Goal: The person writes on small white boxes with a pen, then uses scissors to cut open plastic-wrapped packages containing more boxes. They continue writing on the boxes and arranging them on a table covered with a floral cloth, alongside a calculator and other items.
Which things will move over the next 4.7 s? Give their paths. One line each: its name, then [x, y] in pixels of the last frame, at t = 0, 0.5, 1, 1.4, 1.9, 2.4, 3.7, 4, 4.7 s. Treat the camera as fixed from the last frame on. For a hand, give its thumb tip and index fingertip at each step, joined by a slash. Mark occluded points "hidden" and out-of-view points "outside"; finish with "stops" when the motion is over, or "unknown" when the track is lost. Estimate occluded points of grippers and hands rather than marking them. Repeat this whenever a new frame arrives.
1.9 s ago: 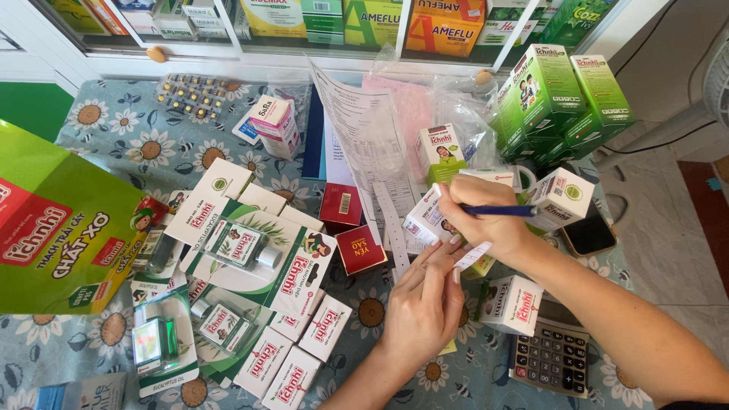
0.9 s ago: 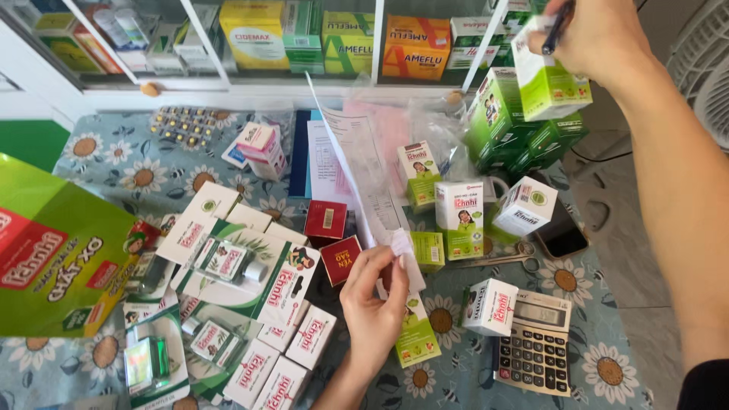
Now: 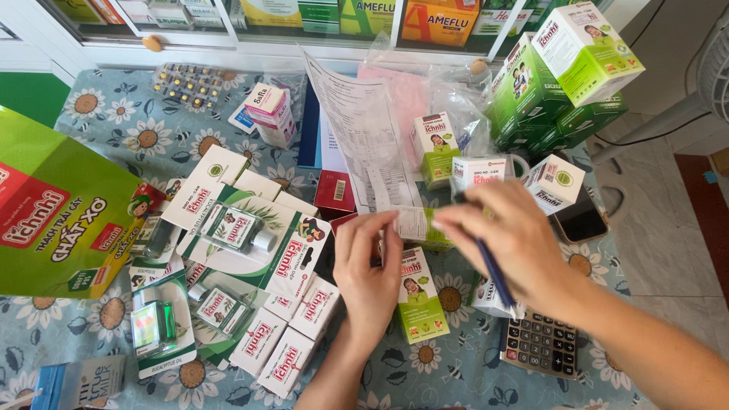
blue ballpoint pen: [490, 264] [432, 319] [457, 334] [489, 288] [478, 288] [466, 291] [470, 289] stops
white and lime-green Ichnhi syrup box: [419, 298] [419, 298] [419, 298] [416, 297] [408, 286] stops
left hand: [393, 231]/[391, 216] [391, 226]/[388, 213] [388, 224]/[384, 212] [387, 223]/[383, 210] [386, 220]/[383, 207] stops
right hand: [442, 237]/[441, 220] [424, 288]/[410, 262] [411, 293]/[414, 282] [419, 253]/[435, 272] [424, 251]/[441, 275] [417, 255]/[434, 274] [421, 251]/[436, 273] stops

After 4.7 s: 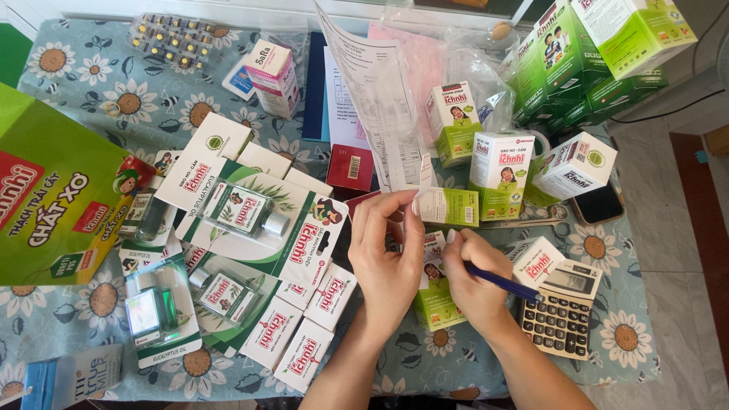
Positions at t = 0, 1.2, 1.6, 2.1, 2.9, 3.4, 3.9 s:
blue ballpoint pen: [502, 284] [496, 338] [723, 15] outside [589, 318] [496, 310] [459, 299]
strip of white price labels: [424, 184] [424, 205] [420, 212] [426, 216] [435, 199] [416, 231] [406, 228]
white and lime-green Ichnhi syrup box: [435, 285] [458, 304] outside outside [611, 31] stops
white and lime-green Ichnhi syrup box: [500, 175] [500, 175] [500, 175] [500, 175] [528, 315] [459, 302] [448, 298]
left hand: [411, 208]/[408, 194] [413, 212]/[406, 198] [414, 213]/[408, 201] [419, 213]/[411, 202] [436, 224]/[433, 206] [436, 297]/[444, 274] [409, 288]/[405, 272]
right hand: [447, 236]/[463, 263] [460, 321]/[479, 278] [656, 28]/outside outside [523, 290]/[551, 236] [462, 289]/[470, 267] [461, 291]/[442, 272]

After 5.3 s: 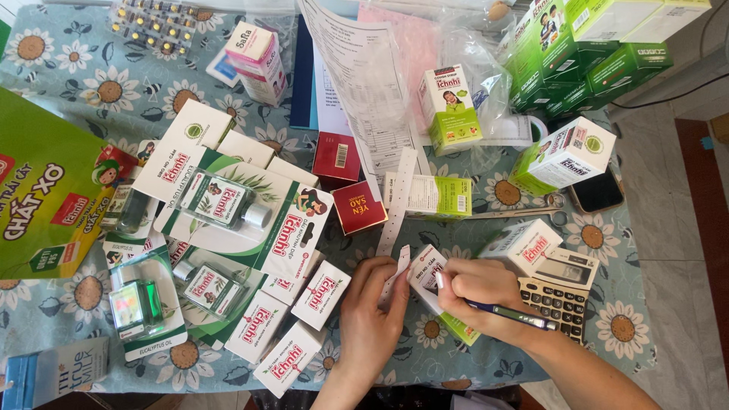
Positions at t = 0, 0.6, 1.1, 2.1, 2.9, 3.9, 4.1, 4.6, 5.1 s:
blue ballpoint pen: [507, 313] [507, 312] [508, 311] [508, 307] [465, 353] [440, 117] [500, 153] [472, 360] [487, 345]
strip of white price labels: [394, 216] [395, 217] [395, 218] [395, 218] [403, 219] [396, 233] stops
white and lime-green Ichnhi syrup box: [442, 294] [442, 293] [444, 293] [445, 293] [445, 285] [497, 69] stops
white and lime-green Ichnhi syrup box with brown header: [451, 108] [451, 108] [451, 108] [451, 108] [451, 108] [451, 108] [454, 160] [463, 306] [463, 306]
left hand: [404, 278]/[398, 271] [405, 277]/[398, 269] [404, 276]/[400, 268] [405, 279]/[399, 269] [397, 282]/[400, 266] [398, 299]/[406, 274] [396, 301]/[399, 272] [396, 298]/[399, 282] [407, 298]/[416, 286]
right hand: [437, 283]/[468, 294] [437, 283]/[468, 291] [439, 278]/[469, 291] [440, 273]/[470, 289] [429, 339]/[438, 307] [447, 124]/[455, 72] [468, 187]/[493, 119] [441, 319]/[448, 296] [449, 303]/[445, 282]

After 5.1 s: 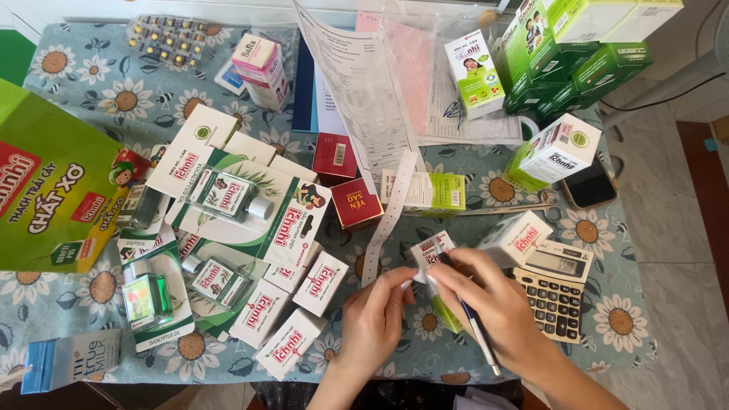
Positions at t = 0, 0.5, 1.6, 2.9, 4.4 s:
blue ballpoint pen: [474, 325] [479, 309] [506, 315] stops
strip of white price labels: [387, 222] [393, 212] stops
left hand: [400, 283]/[408, 272] [418, 276]/[405, 244] [416, 270]/[401, 252] stops
right hand: [440, 288]/[434, 266] [466, 292]/[433, 267] [443, 275]/[470, 290] [446, 269]/[472, 288] [447, 265]/[471, 285]

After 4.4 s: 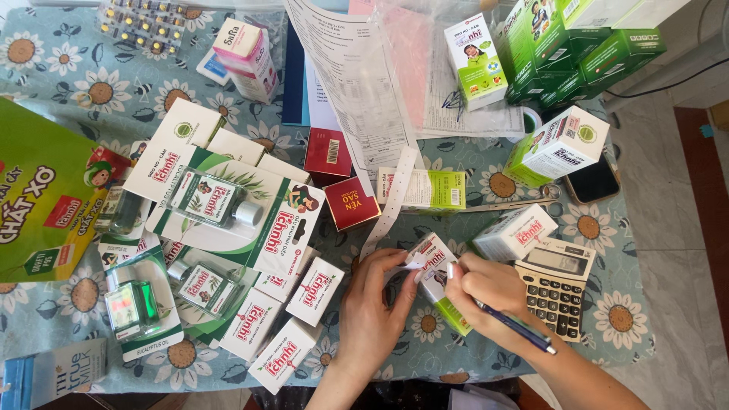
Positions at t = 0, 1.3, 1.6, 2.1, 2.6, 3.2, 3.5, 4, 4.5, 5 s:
blue ballpoint pen: [513, 326] [436, 206] [540, 198] [496, 349] [521, 356] [485, 351] [489, 350] [483, 318] [518, 304] [518, 315]
strip of white price labels: [390, 211] [387, 205] [400, 282] [376, 324] [453, 282] [421, 349] [423, 345] [413, 324] stops
white and lime-green Ichnhi syrup box with brown header: [440, 282] [440, 64] stops
white and lime-green Ichnhi syrup box: [424, 189] [412, 192] [482, 151] [440, 311] [444, 281] [444, 281] [444, 281] [446, 287] [446, 282] [438, 277]
left hand: [414, 276]/[397, 256] [399, 286]/[401, 270] [394, 278]/[392, 256] [384, 349]/[385, 345] [433, 378]/[431, 369] [422, 317]/[425, 300] [417, 321]/[424, 305] [392, 283]/[388, 269] [396, 281]/[389, 268] [398, 285]/[396, 268]
right hand: [447, 270]/[472, 292] [419, 219]/[422, 169] [486, 203]/[518, 127] [466, 313]/[468, 283] [447, 316]/[434, 306] [439, 318]/[453, 300] [457, 318]/[448, 293] [457, 296]/[434, 273] [446, 283]/[461, 281] [447, 270]/[474, 287]

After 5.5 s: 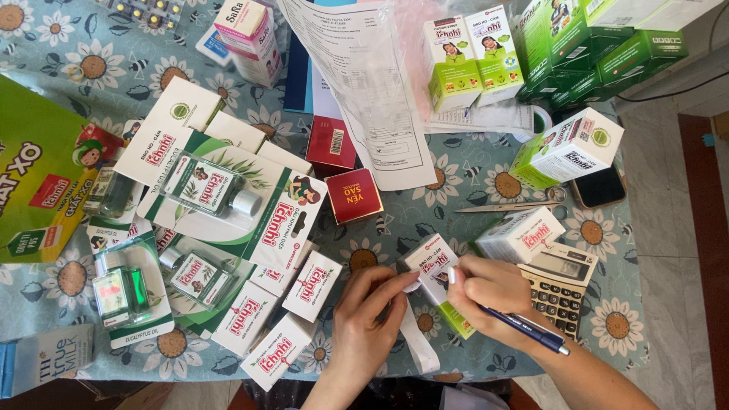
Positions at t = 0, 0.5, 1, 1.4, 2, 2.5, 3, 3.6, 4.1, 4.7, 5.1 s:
blue ballpoint pen: [522, 328] [524, 330] [526, 323] [523, 325] [522, 326] [525, 326] [513, 145] [531, 258] [467, 262] [475, 273] [470, 285]
white and lime-green Ichnhi syrup box: [442, 285] [443, 284] [444, 284] [444, 285] [444, 284] [446, 286] [468, 125] [496, 37] stops
small white and green Ichnhi box: [521, 236] [521, 236] [521, 236] [521, 236] [521, 236] [521, 236] [521, 236] [494, 243] [432, 264] [431, 258] [428, 256]
left hand: [404, 294]/[412, 272] [403, 295]/[412, 272] [404, 295]/[412, 273] [404, 295]/[412, 273] [404, 294]/[413, 272] [400, 292]/[404, 269] [396, 296]/[390, 282] [400, 301]/[398, 289] [400, 295]/[396, 281] [401, 299]/[404, 282] [400, 298]/[403, 280]
right hand: [449, 276]/[478, 294] [452, 273]/[480, 295] [454, 270]/[481, 292] [454, 268]/[482, 291] [455, 267]/[482, 290] [449, 270]/[469, 282] [470, 131]/[497, 99] [498, 264]/[484, 227] [429, 256]/[412, 241] [441, 265]/[435, 247] [438, 281]/[428, 255]

